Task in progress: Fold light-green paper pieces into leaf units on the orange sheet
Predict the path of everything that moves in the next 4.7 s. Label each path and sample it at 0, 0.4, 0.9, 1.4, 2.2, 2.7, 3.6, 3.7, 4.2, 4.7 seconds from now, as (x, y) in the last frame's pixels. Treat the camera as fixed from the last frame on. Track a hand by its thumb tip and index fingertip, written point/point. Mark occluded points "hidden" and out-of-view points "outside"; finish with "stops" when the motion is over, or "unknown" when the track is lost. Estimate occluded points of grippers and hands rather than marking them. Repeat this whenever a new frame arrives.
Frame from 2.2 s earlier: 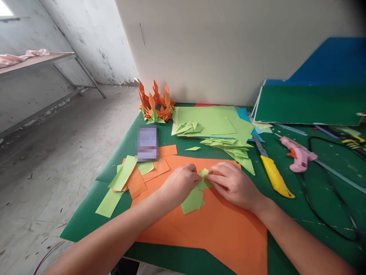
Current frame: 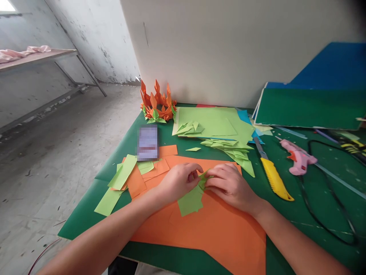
left hand: (197, 178)/(201, 176) (197, 179)/(201, 179) (198, 180)/(202, 179) (196, 180)/(200, 179) (196, 182)/(202, 177) (195, 186)/(196, 191) (193, 185)/(192, 189) (193, 184)/(194, 186) (198, 189)/(198, 191) (189, 191)/(199, 190)
right hand: (209, 184)/(206, 187) (206, 182)/(205, 186) (205, 180)/(209, 184) (205, 179)/(210, 184) (207, 183)/(202, 185) (209, 184)/(201, 185) (210, 176)/(201, 172) (211, 179)/(201, 173) (208, 178)/(203, 175) (209, 180)/(200, 172)

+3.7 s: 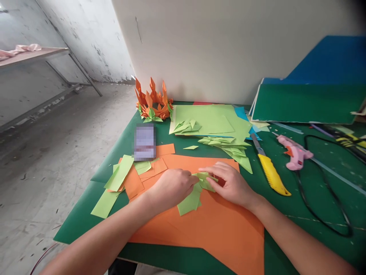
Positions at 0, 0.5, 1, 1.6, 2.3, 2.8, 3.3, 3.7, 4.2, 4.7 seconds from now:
left hand: (191, 183)/(192, 185) (196, 188)/(196, 189) (187, 190)/(197, 189) (186, 192)/(200, 191) (183, 188)/(202, 190) (185, 188)/(200, 190) (187, 190)/(201, 191) (187, 194)/(197, 193) (185, 191)/(199, 191) (203, 178)/(199, 183)
right hand: (209, 177)/(199, 172) (206, 176)/(200, 174) (206, 178)/(198, 171) (205, 176)/(200, 169) (208, 175)/(203, 179) (209, 178)/(203, 180) (210, 178)/(202, 180) (211, 179)/(200, 180) (207, 178)/(200, 178) (207, 177)/(208, 179)

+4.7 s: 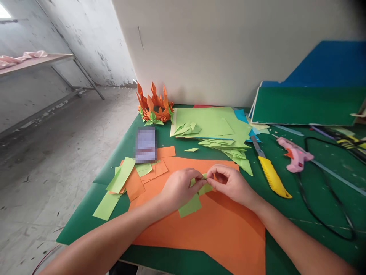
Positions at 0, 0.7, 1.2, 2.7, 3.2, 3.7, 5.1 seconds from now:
light-green folded paper piece: (204, 184) (205, 190) (206, 190) (207, 189) (205, 190) (204, 192) (207, 186)
left hand: (203, 181)/(200, 185) (206, 186)/(199, 193) (207, 186)/(202, 192) (208, 179)/(200, 191) (205, 182)/(201, 191) (203, 187)/(195, 196) (198, 184)/(199, 185)

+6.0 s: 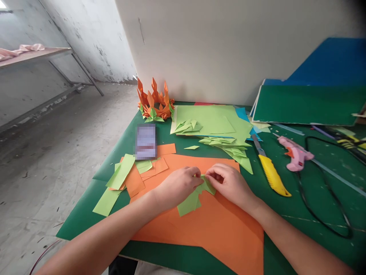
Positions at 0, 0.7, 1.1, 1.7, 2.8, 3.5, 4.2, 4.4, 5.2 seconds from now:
left hand: (197, 182)/(201, 185) (199, 182)/(196, 187) (200, 183)/(197, 188) (199, 182)/(194, 190) (196, 183)/(196, 187) (195, 183)/(199, 182) stops
right hand: (208, 175)/(209, 181) (210, 179)/(206, 183) (210, 181)/(204, 182) (210, 181)/(206, 183) (209, 177)/(206, 180) (209, 176)/(206, 179) (208, 178)/(206, 183) (208, 178)/(206, 184) (213, 180)/(212, 185)

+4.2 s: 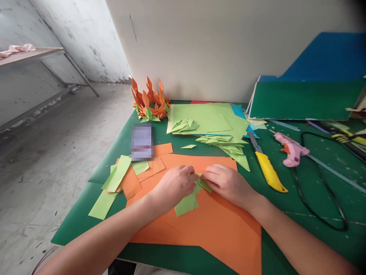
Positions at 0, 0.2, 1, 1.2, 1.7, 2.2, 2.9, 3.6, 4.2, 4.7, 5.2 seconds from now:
right hand: (205, 177)/(203, 182) (205, 177)/(204, 183) (210, 179)/(210, 184) (213, 179)/(212, 186) (204, 191)/(204, 179) (209, 179)/(201, 181) (208, 178)/(202, 182) (206, 174)/(208, 178) (204, 173)/(207, 177) (204, 172)/(207, 177) (202, 171)/(206, 177)

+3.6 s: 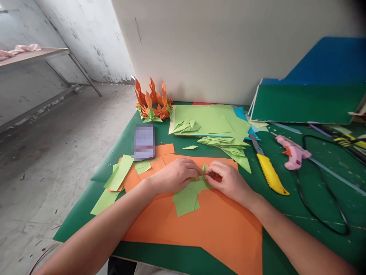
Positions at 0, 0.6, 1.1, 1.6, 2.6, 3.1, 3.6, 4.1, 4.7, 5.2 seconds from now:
left hand: (194, 176)/(201, 183) (190, 178)/(200, 185) (190, 179)/(201, 185) (190, 179)/(201, 187) (192, 179)/(199, 186) (188, 177)/(198, 185) (193, 175)/(202, 181) (196, 178)/(202, 182) (199, 183)/(207, 185) (199, 187)/(208, 189)
right hand: (207, 175)/(209, 179) (205, 174)/(209, 178) (205, 172)/(208, 178) (204, 171)/(207, 178) (215, 170)/(214, 173) (212, 176)/(203, 180) (214, 174)/(204, 179) (214, 176)/(205, 180) (217, 179)/(207, 185) (219, 174)/(212, 184)

